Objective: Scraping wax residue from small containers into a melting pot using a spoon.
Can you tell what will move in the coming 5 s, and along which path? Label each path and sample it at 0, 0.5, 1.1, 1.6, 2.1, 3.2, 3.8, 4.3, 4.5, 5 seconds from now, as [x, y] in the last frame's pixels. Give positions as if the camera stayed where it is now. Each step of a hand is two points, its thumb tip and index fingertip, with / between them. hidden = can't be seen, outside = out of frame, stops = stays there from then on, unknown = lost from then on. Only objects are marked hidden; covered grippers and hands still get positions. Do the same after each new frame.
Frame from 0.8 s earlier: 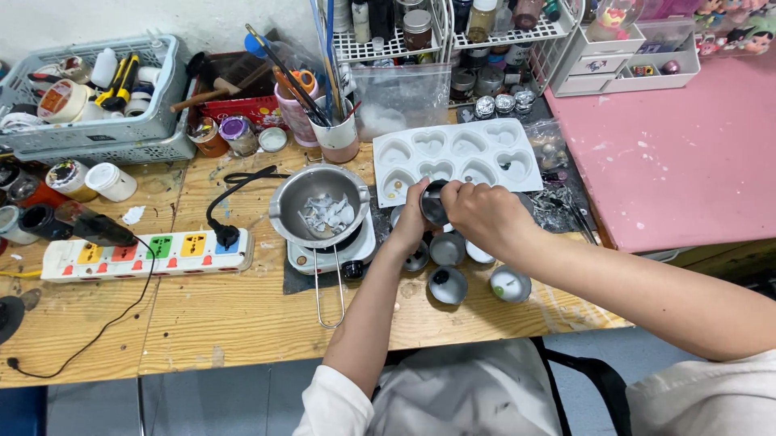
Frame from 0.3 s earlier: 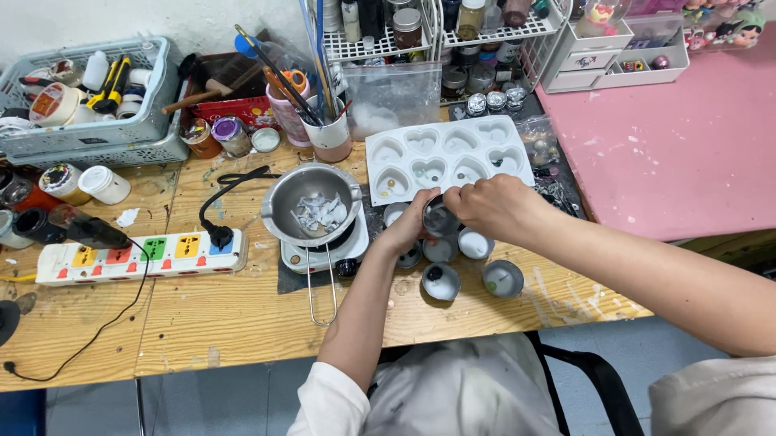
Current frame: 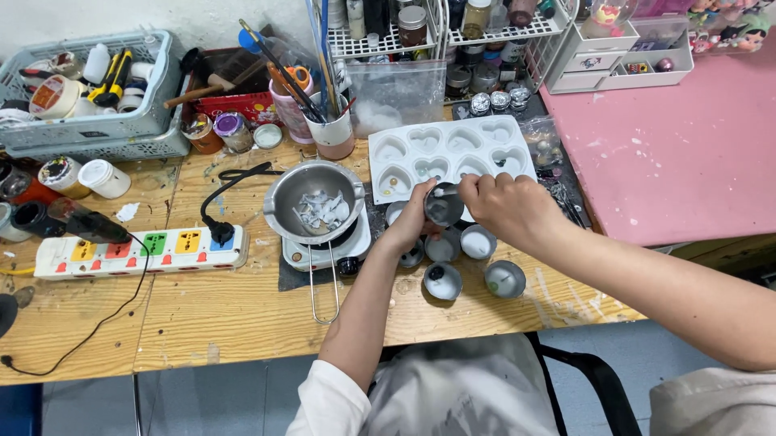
small metal cup: [444, 206] [443, 205] [439, 207] [441, 207] [446, 211] [443, 216] [425, 176] hidden hidden hidden
metal spoon: [451, 190] [549, 223] hidden hidden hidden [461, 233] [420, 201] [336, 175] stops
left hand: [429, 180]/[441, 214] [435, 180]/[448, 204] [427, 183]/[440, 205] [428, 183]/[441, 201] [440, 189]/[453, 202] [432, 212]/[452, 197] [398, 185]/[416, 173] [428, 194]/[432, 191] [425, 188]/[430, 186] [422, 186]/[433, 186]
right hand: [488, 194]/[487, 186] [477, 201]/[471, 189] [468, 203]/[467, 197] [465, 210]/[464, 209] [453, 212]/[459, 222] [451, 232]/[452, 242] [406, 188]/[412, 211] [335, 184]/[350, 175] [329, 184]/[355, 175] [324, 199]/[338, 173]

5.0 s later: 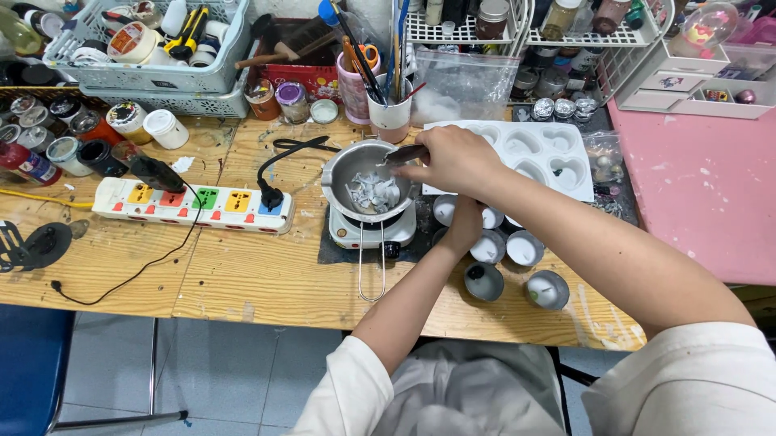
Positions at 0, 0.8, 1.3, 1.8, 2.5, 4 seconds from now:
metal spoon: [406, 155] [411, 154] [408, 166] [403, 162] [408, 158] [521, 179]
left hand: [479, 183]/[489, 184] [482, 187]/[492, 182] [482, 190]/[486, 172] [479, 188]/[486, 171] [478, 188]/[488, 174] [475, 164]/[508, 173]
right hand: [394, 178]/[408, 155] [386, 165]/[428, 165] [391, 189]/[427, 159] [390, 185]/[416, 156] [392, 166]/[410, 146] [554, 193]/[555, 189]

